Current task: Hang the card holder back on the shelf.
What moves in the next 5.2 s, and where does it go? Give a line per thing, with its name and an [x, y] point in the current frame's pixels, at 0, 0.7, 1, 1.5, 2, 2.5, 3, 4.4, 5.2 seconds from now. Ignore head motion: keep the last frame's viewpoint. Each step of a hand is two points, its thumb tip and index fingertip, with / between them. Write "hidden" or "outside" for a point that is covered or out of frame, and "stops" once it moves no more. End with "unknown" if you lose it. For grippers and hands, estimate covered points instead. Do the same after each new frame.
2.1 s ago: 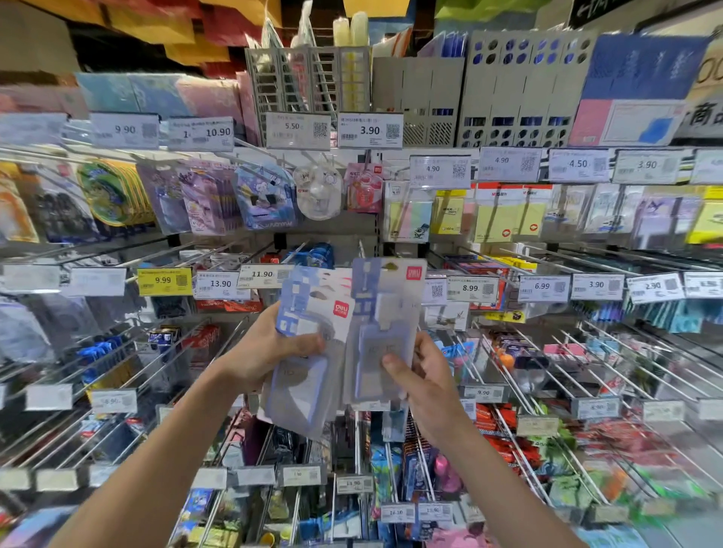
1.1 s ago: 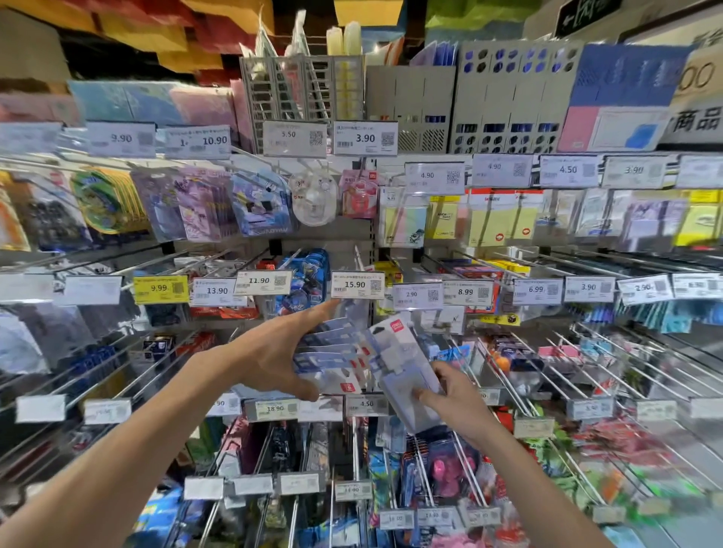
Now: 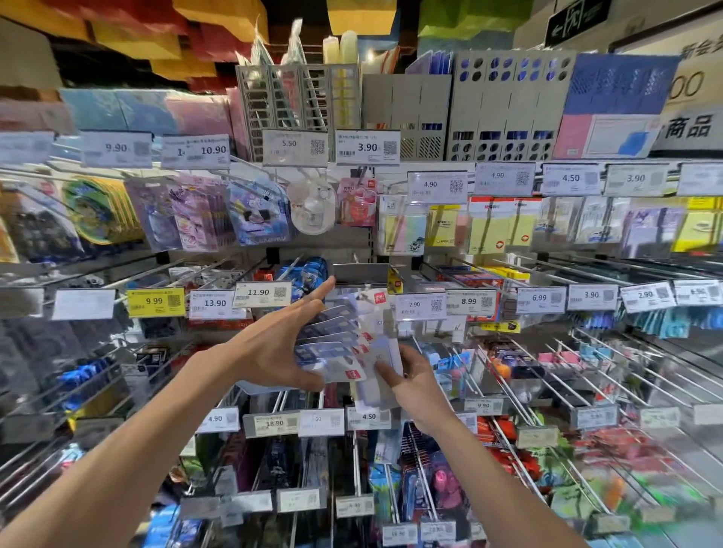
clear packaged card holder: [378, 345] [368, 311] hidden hidden hidden hidden hidden hidden hidden
clear packaged card holder: hidden hidden hidden hidden [340, 387] [382, 398] [377, 353] [364, 304] hidden
left hand: [329, 384]/[337, 286] [332, 378]/[334, 275] [340, 377]/[336, 275] [348, 366]/[336, 287] [346, 376]/[338, 277] [340, 381]/[336, 278] [343, 383]/[340, 282] [339, 359]/[332, 281] [344, 349]/[333, 310]
right hand: [377, 362]/[379, 349] [375, 343]/[383, 346] [342, 415]/[345, 406] [308, 383]/[326, 354] [327, 402]/[323, 380] [378, 419]/[374, 405] [361, 364]/[363, 342] [361, 346]/[370, 333] [351, 377]/[339, 346]

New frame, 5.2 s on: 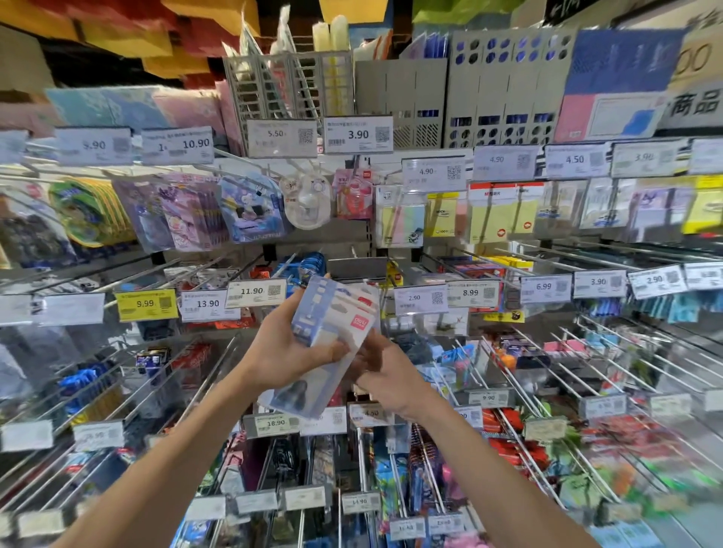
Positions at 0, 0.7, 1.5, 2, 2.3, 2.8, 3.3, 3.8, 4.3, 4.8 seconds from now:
stack of blue-and-white packaged card holders: [320, 348] [317, 353] [325, 359] [329, 358] [323, 360] [324, 360] [330, 354] [333, 355] [327, 362] [326, 363]
clear packaged card holder: hidden [351, 370] [359, 385] [390, 380] [384, 379] [368, 361] [367, 309] hidden hidden hidden
clear packaged card holder: hidden hidden hidden hidden hidden hidden hidden hidden [355, 387] [361, 372]
left hand: [342, 347]/[330, 307] [336, 338]/[330, 329] [352, 341]/[343, 274] [353, 340]/[353, 263] [347, 352]/[361, 263] [345, 349]/[354, 260] [347, 346]/[351, 263] [351, 344]/[353, 261] [354, 353]/[347, 266] [350, 354]/[347, 264]
right hand: [351, 375]/[337, 343] [344, 367]/[337, 345] [354, 374]/[352, 352] [397, 385]/[395, 365] [392, 384]/[389, 367] [370, 343]/[375, 353] [383, 340]/[378, 324] [358, 388]/[345, 371] [371, 369]/[358, 363] [374, 347]/[362, 343]

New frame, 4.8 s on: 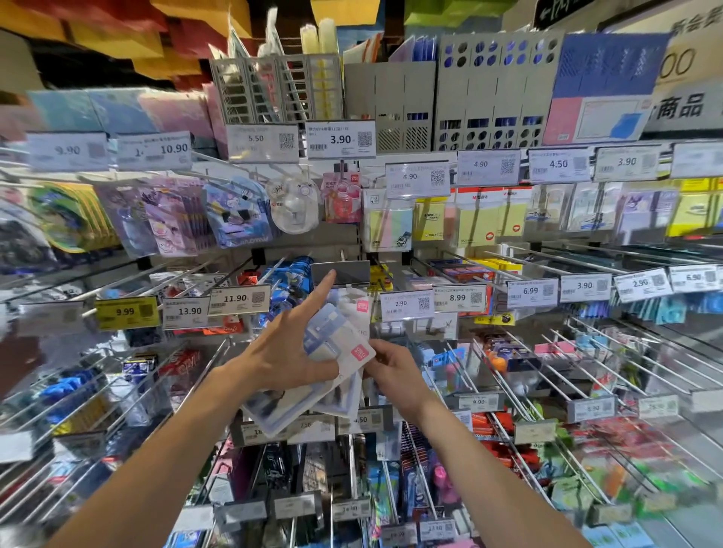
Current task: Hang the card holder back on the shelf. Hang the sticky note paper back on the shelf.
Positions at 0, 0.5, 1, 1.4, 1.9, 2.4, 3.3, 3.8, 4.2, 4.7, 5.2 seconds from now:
stack of blue-and-white packaged card holders: [311, 371] [322, 357] [326, 366] [345, 351] [349, 348] [353, 338] [343, 333] [343, 333] hidden hidden hidden
clear packaged card holder: [348, 379] [355, 320] [359, 302] hidden hidden hidden hidden hidden hidden hidden hidden
hinged price tag marked 15.90: [341, 272] [341, 274] [340, 274] [341, 273] [341, 274] [343, 278] [349, 294] [349, 294] hidden hidden hidden
left hand: [336, 362]/[332, 270] [350, 345]/[329, 272] [342, 326]/[327, 274] [348, 328]/[331, 272] [342, 330]/[330, 271] [344, 339]/[334, 279] [349, 424]/[354, 389] outside unknown
right hand: [361, 353]/[349, 350] [363, 338]/[356, 337] [350, 355]/[339, 347] [354, 357]/[353, 341] [356, 348]/[354, 337] [360, 335]/[365, 340] [391, 432]/[395, 412] outside unknown

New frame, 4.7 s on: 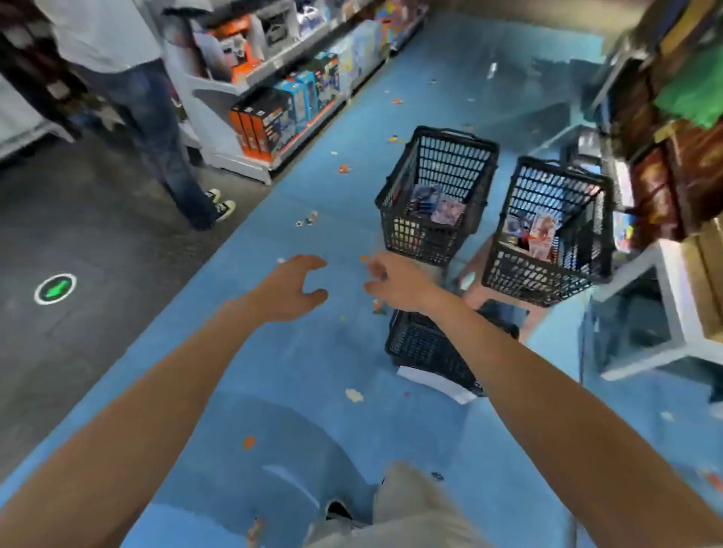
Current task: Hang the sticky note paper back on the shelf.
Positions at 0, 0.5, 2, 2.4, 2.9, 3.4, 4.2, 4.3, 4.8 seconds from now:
bunch of yellow sticky note packs with brown labels: hidden hidden [410, 230] [409, 232] [408, 232] [438, 213] [509, 215] [518, 231] [544, 347]
left hand: [322, 296]/[317, 267] [445, 218]/[440, 210] [395, 230]/[411, 224] [396, 228]/[407, 228] [402, 227]/[409, 225] [435, 208]/[431, 211] [495, 218]/[510, 226] [504, 234]/[513, 241] [536, 347]/[538, 361]
right hand: [360, 285]/[367, 276] [478, 227]/[483, 225] [401, 229]/[409, 227] [401, 230]/[409, 230] [398, 229]/[408, 236] [427, 211]/[433, 210] [496, 214]/[511, 210] [504, 232]/[520, 224] [540, 349]/[546, 362]

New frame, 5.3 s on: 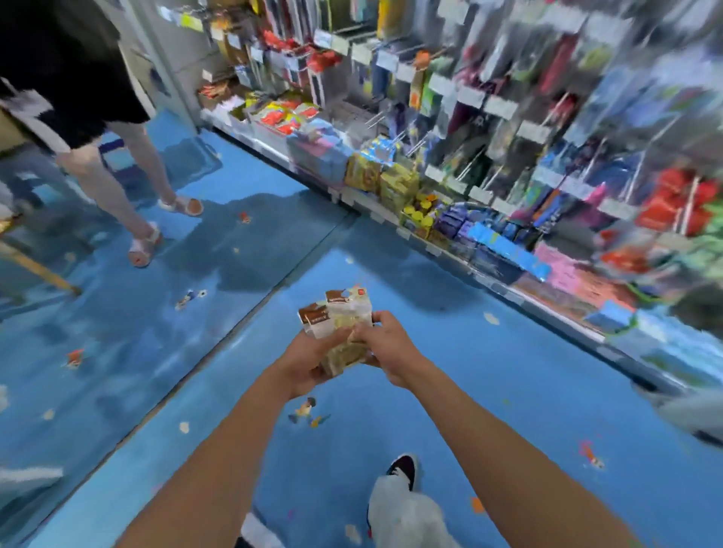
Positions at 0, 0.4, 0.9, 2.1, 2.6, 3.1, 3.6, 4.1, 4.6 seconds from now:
bunch of yellow sticky note packs with brown labels: [339, 332] [421, 214] [460, 97] [531, 104] [539, 100] stops
yellow sticky note pack with brown label: hidden [460, 200] [508, 85] [578, 79] [585, 66] [584, 66] [584, 69] [590, 59] [602, 51]
left hand: [353, 332]/[357, 329] [441, 209]/[436, 216] [469, 106]/[469, 106] [526, 121]/[543, 103] [533, 116]/[549, 92] stops
right hand: [354, 335]/[359, 325] [457, 212]/[457, 215] [497, 102]/[506, 109] [566, 87]/[586, 72] [582, 73]/[582, 70] [583, 71]/[587, 68] [583, 76]/[583, 71] [587, 70]/[585, 67] [595, 62]/[608, 69]

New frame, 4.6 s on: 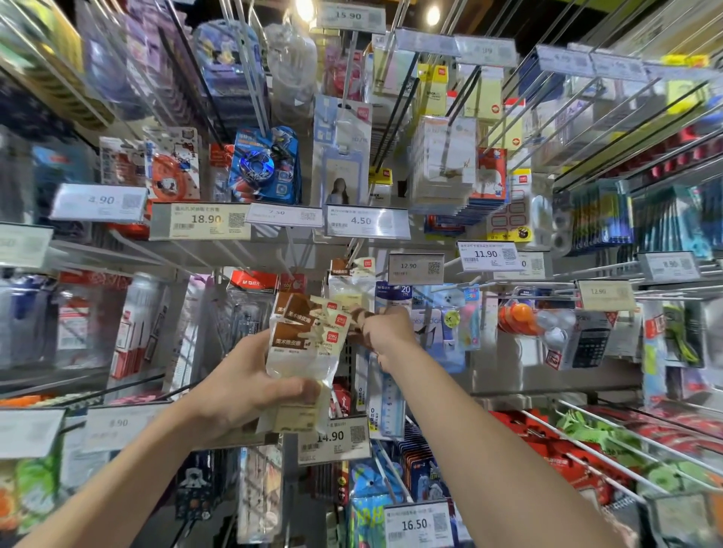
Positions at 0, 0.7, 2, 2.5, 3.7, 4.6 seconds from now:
bunch of yellow sticky note packs with brown labels: [303, 362] [295, 349] stops
left hand: [326, 394]/[321, 350] [315, 338]/[317, 333] [313, 349]/[308, 364] [298, 363]/[310, 351] [306, 352]/[313, 343] [305, 357]/[313, 347]
right hand: [351, 305]/[370, 314] [308, 382]/[315, 371] [359, 301]/[364, 302] [361, 315]/[375, 318] [355, 272]/[368, 292] [356, 270]/[365, 290]

